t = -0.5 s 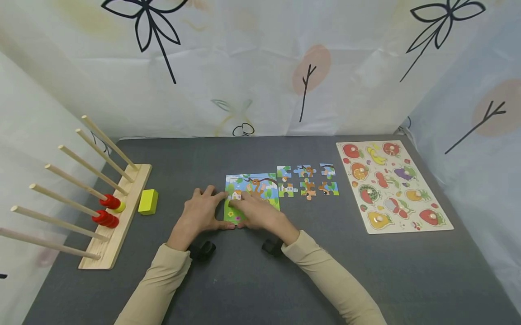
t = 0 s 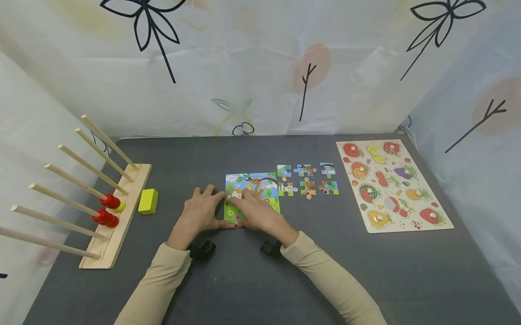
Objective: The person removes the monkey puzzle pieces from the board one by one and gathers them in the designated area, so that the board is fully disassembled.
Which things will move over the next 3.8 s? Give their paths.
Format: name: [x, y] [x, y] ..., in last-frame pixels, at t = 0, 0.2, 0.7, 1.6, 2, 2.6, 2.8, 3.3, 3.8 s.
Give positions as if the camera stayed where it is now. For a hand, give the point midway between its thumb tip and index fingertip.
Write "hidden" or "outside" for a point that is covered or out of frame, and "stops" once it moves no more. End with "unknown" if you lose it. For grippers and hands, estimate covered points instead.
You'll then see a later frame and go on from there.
green corner puzzle piece with flowers: [233, 215] [233, 215] [233, 214] [272, 201] [284, 207] [288, 208] [287, 208] hidden hidden
right hand: [229, 216] [229, 217] [229, 216] [267, 203] [282, 209] [285, 210] [284, 210] [263, 213] [247, 215]

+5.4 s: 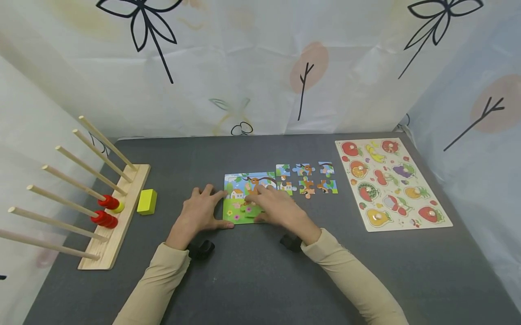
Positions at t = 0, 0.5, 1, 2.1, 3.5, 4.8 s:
green edge puzzle piece with part of monkey head: [252, 210] [278, 205] [306, 202] [306, 206] [314, 206] [314, 206]
right hand: [249, 213] [273, 208] [301, 205] [299, 203] [261, 217] [262, 216]

